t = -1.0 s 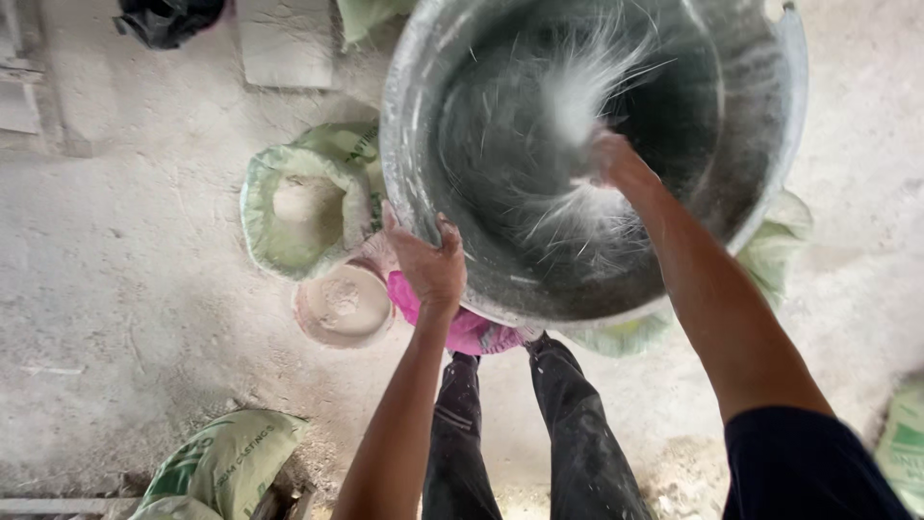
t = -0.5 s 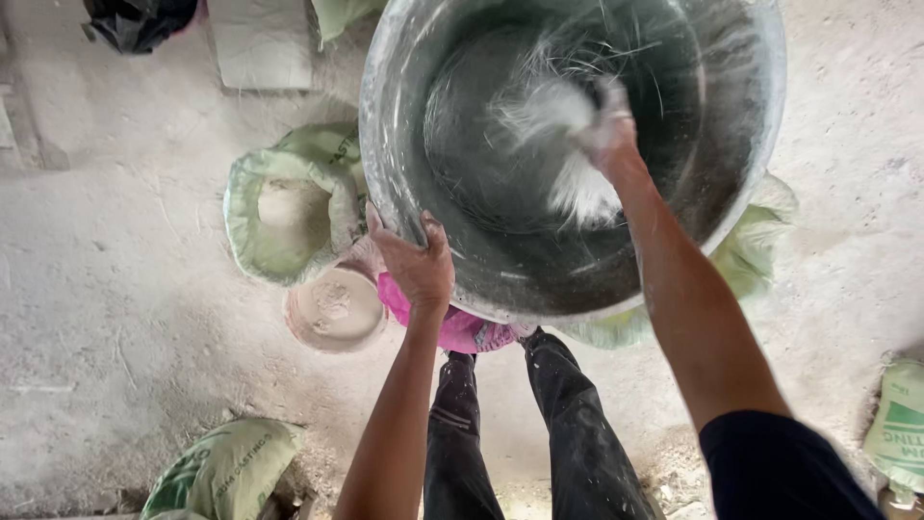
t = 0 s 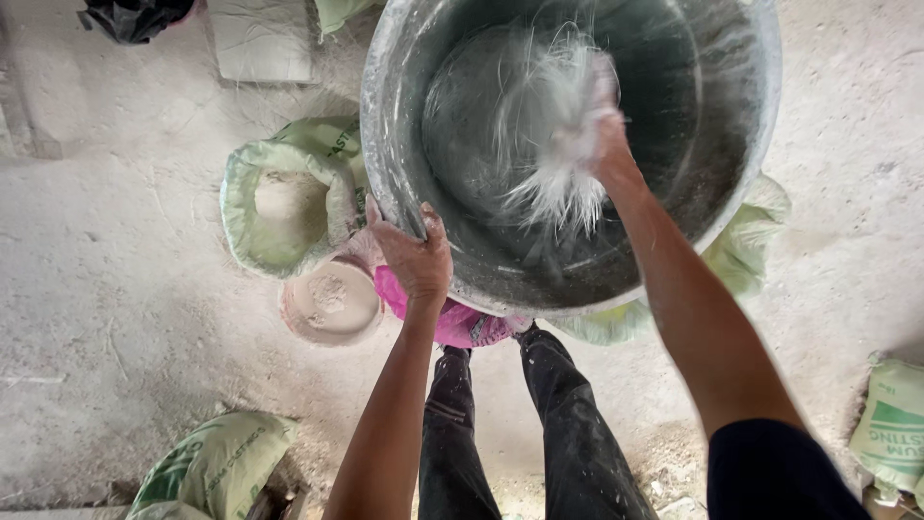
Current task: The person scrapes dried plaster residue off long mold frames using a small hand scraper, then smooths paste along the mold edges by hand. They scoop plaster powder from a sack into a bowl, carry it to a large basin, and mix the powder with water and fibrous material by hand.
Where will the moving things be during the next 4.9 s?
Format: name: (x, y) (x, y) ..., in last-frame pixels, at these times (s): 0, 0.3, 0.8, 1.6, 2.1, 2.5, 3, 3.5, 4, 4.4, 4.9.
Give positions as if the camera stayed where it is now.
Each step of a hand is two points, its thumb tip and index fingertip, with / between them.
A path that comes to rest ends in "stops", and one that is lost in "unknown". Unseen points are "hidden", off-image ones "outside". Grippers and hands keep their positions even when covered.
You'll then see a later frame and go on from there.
bunch of white fibers: (560, 133) (556, 115) (557, 103) (528, 103) (505, 123) (487, 148) (550, 69) (556, 118) (566, 133) (568, 132) (572, 121)
left hand: (429, 202)/(364, 196) (426, 200)/(365, 193) (427, 203)/(364, 195) (421, 215)/(363, 207) (416, 227)/(366, 215) (413, 216)/(359, 214) (427, 234)/(379, 215) (414, 272)/(367, 262) (409, 428)/(367, 424) (429, 445)/(382, 444) (434, 437)/(385, 436)
right hand: (549, 122)/(606, 48) (537, 128)/(581, 54) (575, 83)/(615, 26) (574, 74)/(595, 49) (527, 161)/(533, 138) (504, 102)/(511, 75) (568, 45)/(594, 10) (551, 103)/(582, 41) (541, 140)/(559, 85) (555, 107)/(570, 67) (566, 106)/(576, 50)

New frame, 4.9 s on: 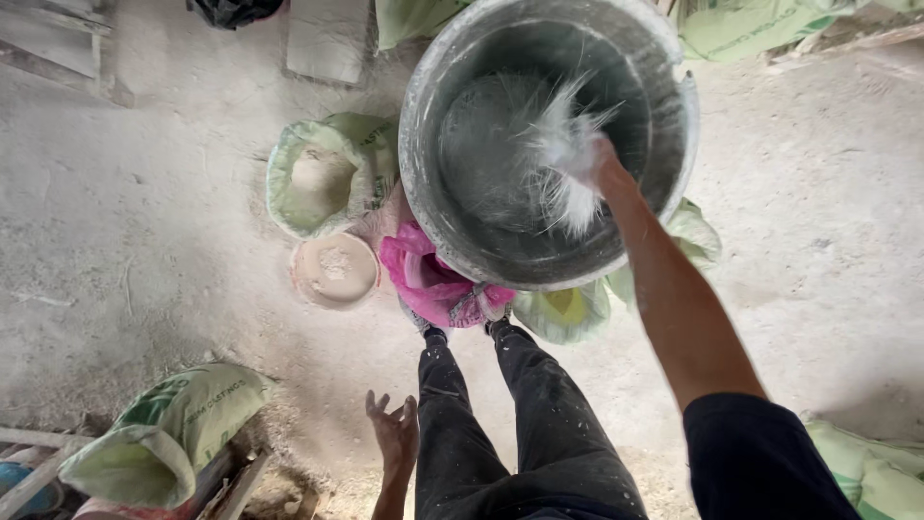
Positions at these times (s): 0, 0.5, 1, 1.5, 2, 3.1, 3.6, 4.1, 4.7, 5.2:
bunch of white fibers: (566, 156) (569, 147) (575, 124) (576, 145) (567, 139) (521, 134) (468, 165) hidden hidden hidden
left hand: (412, 398)/(369, 393) (404, 407)/(360, 404) (400, 404)/(357, 401) (399, 405)/(354, 402) (400, 401)/(355, 396) (368, 443)/(319, 439) (294, 470)/(252, 465) outside outside outside
right hand: (563, 144)/(577, 106) (584, 131)/(606, 83) (614, 111)/(654, 72) (612, 124)/(637, 92) (583, 112)/(604, 66) (584, 82)/(593, 85) (624, 62)/(646, 77) (301, 328)/(324, 337) outside/(3, 299) outside

